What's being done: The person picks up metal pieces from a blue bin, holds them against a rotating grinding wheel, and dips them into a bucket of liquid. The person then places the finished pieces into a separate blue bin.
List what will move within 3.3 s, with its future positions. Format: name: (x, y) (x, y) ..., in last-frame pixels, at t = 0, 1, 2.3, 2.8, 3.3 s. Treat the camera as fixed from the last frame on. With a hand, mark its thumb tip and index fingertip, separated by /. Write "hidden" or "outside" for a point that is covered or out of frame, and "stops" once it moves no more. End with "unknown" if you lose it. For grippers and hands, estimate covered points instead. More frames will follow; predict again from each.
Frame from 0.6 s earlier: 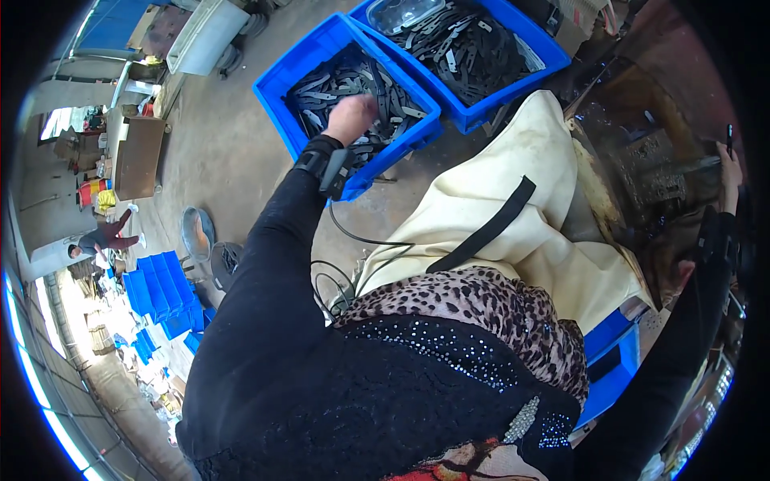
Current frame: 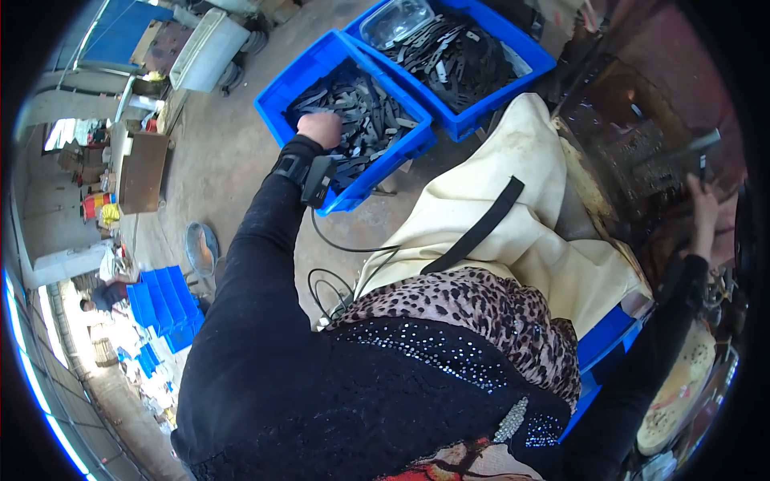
flat dark metal blade: hidden (562, 145) (576, 210) stops
flat dark metal blade: (703, 167) (640, 292) (594, 217) stops
left hand: (333, 136)/(329, 134) (554, 149)/(556, 145) (563, 202)/(559, 196) stops
right hand: (693, 175)/(700, 177) (636, 290)/(637, 286) (592, 230)/(596, 230) stops

